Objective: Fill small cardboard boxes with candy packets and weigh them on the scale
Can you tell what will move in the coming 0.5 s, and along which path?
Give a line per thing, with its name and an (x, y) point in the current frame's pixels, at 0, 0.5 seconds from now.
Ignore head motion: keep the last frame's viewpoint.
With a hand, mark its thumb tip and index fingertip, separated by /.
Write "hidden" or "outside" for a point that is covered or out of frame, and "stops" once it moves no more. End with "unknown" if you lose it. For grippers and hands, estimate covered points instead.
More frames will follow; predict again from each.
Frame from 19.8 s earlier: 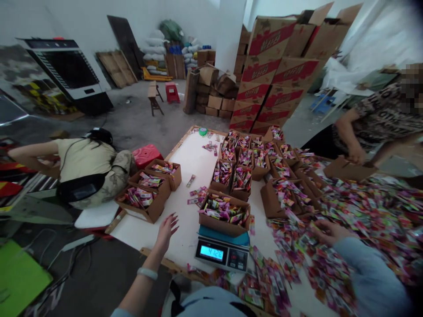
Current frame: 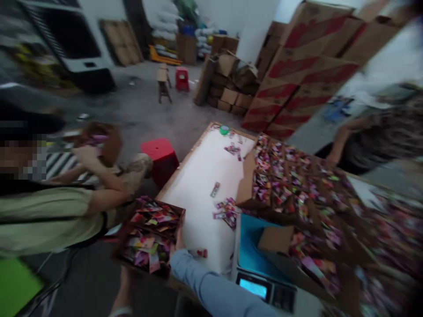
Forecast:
small cardboard box of candy packets: (147, 249) (163, 215)
right hand: (164, 242)/(164, 228) (196, 266)/(200, 246)

